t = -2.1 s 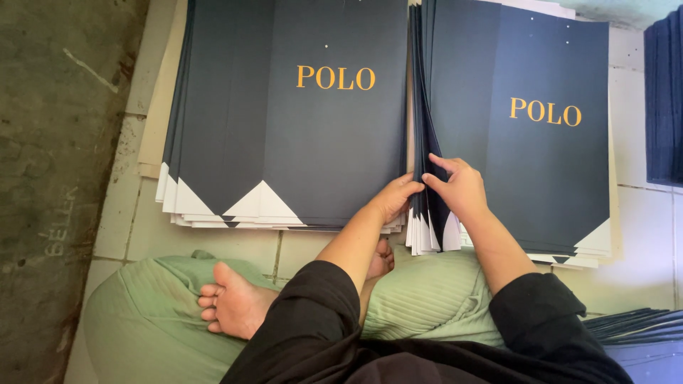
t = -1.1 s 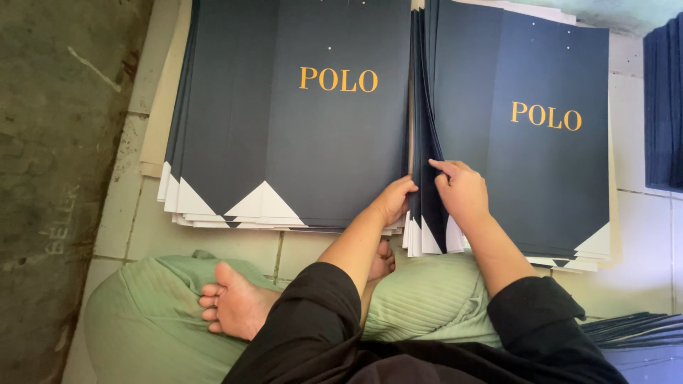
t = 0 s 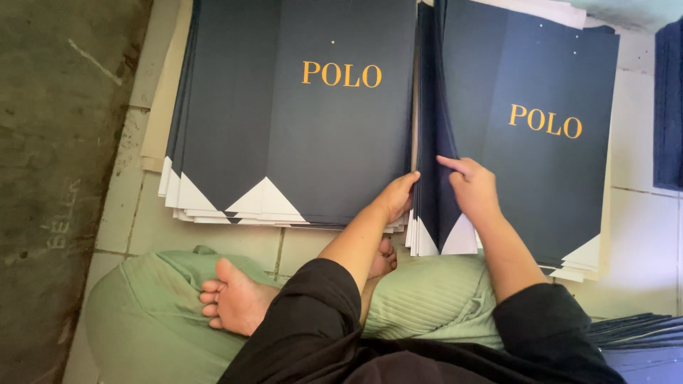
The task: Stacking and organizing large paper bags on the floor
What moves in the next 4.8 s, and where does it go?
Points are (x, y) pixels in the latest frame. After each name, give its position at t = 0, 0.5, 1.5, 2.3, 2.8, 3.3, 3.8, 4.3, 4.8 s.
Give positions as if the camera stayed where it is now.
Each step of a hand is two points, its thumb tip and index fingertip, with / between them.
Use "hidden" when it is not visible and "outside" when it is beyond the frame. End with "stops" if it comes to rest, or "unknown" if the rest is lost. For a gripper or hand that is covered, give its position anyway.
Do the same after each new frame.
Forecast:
left hand: (419, 174)/(427, 175) (430, 183)/(432, 182) (423, 182)/(429, 179) (434, 194)/(433, 181) (421, 175)/(428, 175) (435, 185)/(435, 184) (425, 176)/(430, 177) (430, 187)/(433, 180) (420, 184)/(427, 177)
right hand: (459, 178)/(440, 161) (425, 180)/(430, 161) (444, 180)/(434, 169) (442, 182)/(433, 154) (446, 185)/(432, 163) (429, 180)/(430, 160) (436, 176)/(427, 159) (437, 174)/(435, 145) (445, 173)/(432, 172)

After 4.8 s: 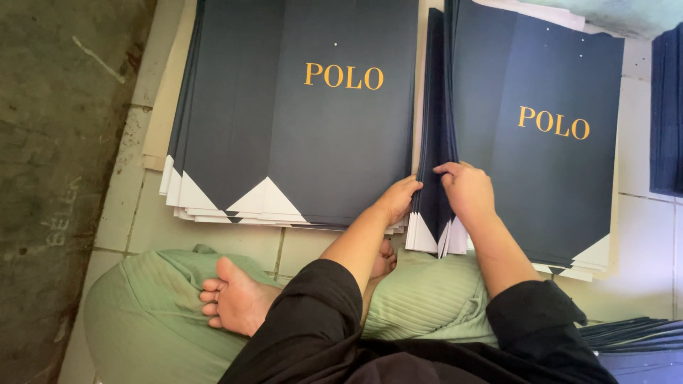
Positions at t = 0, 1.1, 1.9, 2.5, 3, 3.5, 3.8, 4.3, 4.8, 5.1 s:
stack of navy POLO paper bags: (522, 135) (524, 135) (524, 134) (523, 135) (522, 136) (523, 135) (525, 134) (521, 136) (516, 130) (533, 123)
left hand: (424, 185)/(431, 179) (431, 190)/(435, 177) (422, 188)/(430, 176) (421, 198)/(433, 182) (427, 197)/(432, 184) (426, 178)/(431, 176) (424, 177)/(431, 177) (443, 183)/(422, 174) (439, 173)/(415, 158) (454, 146)/(448, 117)
right hand: (450, 175)/(437, 174) (446, 176)/(448, 175) (447, 178)/(444, 170) (448, 178)/(435, 167) (433, 176)/(434, 161) (443, 178)/(434, 150) (432, 175)/(434, 151) (450, 170)/(469, 136) (578, 183)/(609, 186) (571, 185)/(602, 181)

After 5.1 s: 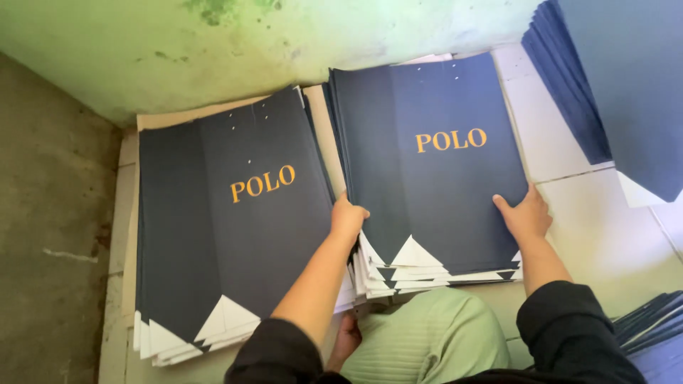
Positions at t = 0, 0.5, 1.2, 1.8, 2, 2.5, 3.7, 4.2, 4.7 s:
stack of navy POLO paper bags: (427, 171) (439, 174) (334, 237) (258, 147) (236, 201) (250, 230) (464, 184) (456, 178) (477, 189)
left hand: (365, 220)/(355, 198) (342, 294)/(345, 256) (259, 297)/(255, 283) (179, 323)/(151, 309) (107, 368)/(60, 354) (110, 345)/(87, 322) (390, 218)/(380, 216) (374, 250)/(352, 211) (212, 348)/(191, 322)
right hand: (498, 202)/(526, 186) (503, 191)/(514, 185) (420, 225)/(420, 211) (426, 201)/(431, 188) (411, 223)/(412, 185) (380, 213)/(387, 173) (546, 182)/(563, 175) (521, 182)/(538, 171) (358, 273)/(371, 259)

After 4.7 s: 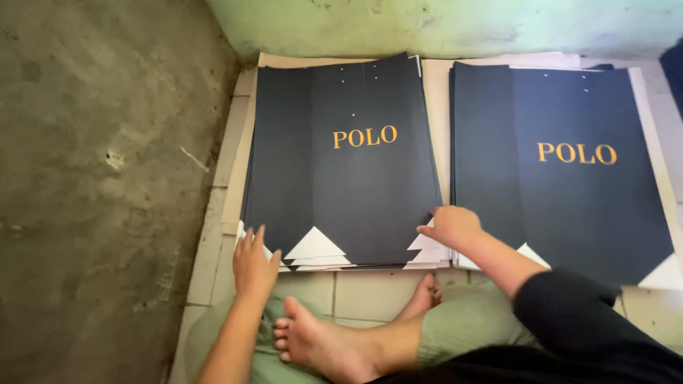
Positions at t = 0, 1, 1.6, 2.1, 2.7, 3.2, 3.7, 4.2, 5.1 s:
flat navy POLO paper bag: (341, 162) (381, 165) (484, 168) (554, 177) (568, 176) (568, 176) (568, 176) hidden hidden
flat navy POLO paper bag: hidden (336, 172) (336, 172) (336, 172) (353, 165) (362, 160) (408, 171) (551, 176) (546, 170)
flat navy POLO paper bag: hidden hidden hidden hidden hidden hidden (295, 187) (295, 187) (353, 166)
left hand: (285, 255)/(272, 230) (276, 258)/(268, 246) (275, 258)/(248, 235) (273, 254)/(245, 249) (276, 248)/(277, 240) (304, 260)/(303, 249) (295, 257)/(297, 251) (274, 256)/(264, 242) (281, 247)/(268, 236)
right hand: (423, 226)/(436, 219) (493, 186)/(492, 189) (580, 218)/(588, 218) (626, 263)/(635, 261) (554, 217)/(565, 207) (477, 199)/(480, 193) (517, 202)/(521, 202) (653, 257)/(654, 261) (492, 216)/(496, 204)

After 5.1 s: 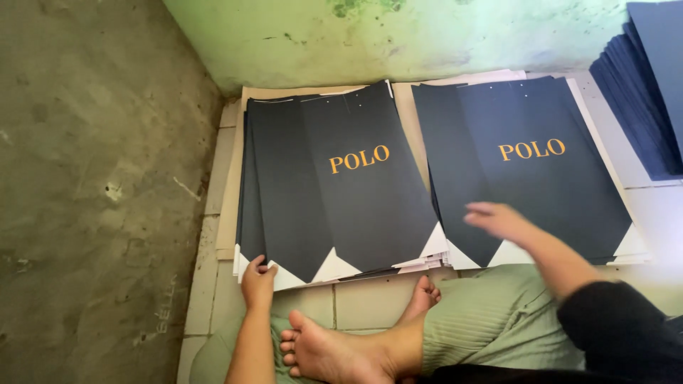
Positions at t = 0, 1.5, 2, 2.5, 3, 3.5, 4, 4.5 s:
flat navy POLO paper bag: (339, 181) (493, 175) (529, 173) (526, 172) (520, 165) (520, 158) stops
flat navy POLO paper bag: hidden (333, 185) (333, 185) (333, 185) (333, 185) (338, 168) (334, 163) (347, 168)
left hand: (276, 266)/(261, 257) (281, 268)/(275, 259) (274, 273)/(259, 265) (266, 273)/(248, 263) (258, 268)/(252, 264) (263, 269)/(256, 265) (266, 267)/(265, 262) (291, 269)/(294, 262)
right hand: (474, 215)/(476, 204) (571, 218)/(581, 216) (585, 247)/(579, 247) (571, 246)/(566, 245) (539, 235)/(554, 251) (430, 159)/(431, 147) (423, 162)/(428, 146) (459, 213)/(454, 205)

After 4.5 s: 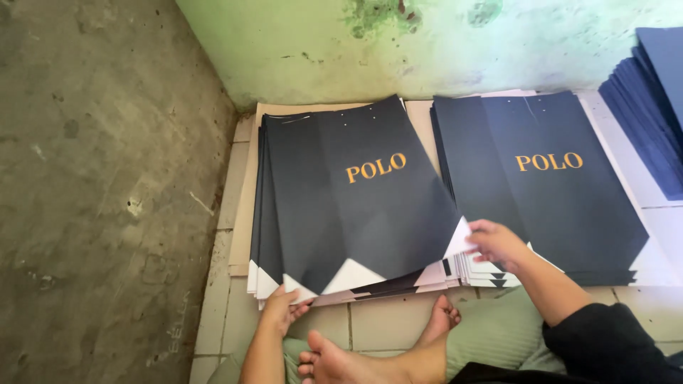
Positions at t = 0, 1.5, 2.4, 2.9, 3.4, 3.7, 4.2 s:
flat navy POLO paper bag: (357, 192) (525, 181) (534, 176) (534, 176) hidden hidden hidden
flat navy POLO paper bag: hidden (341, 195) (368, 188) (495, 178) (533, 178) (541, 176) (536, 173)
flat navy POLO paper bag: hidden hidden hidden (336, 191) (336, 191) (348, 188) (356, 180)
left hand: (295, 292)/(298, 284) (271, 282)/(252, 272) (309, 289)/(311, 275) (288, 275)/(273, 265) (283, 282)/(256, 266) (271, 275)/(268, 273) (293, 275)/(291, 267)
right hand: (469, 238)/(464, 229) (589, 251)/(586, 249) (426, 245)/(418, 260) (575, 213)/(583, 212) (589, 248)/(590, 246) (597, 243)/(596, 241) (429, 258)/(427, 282)

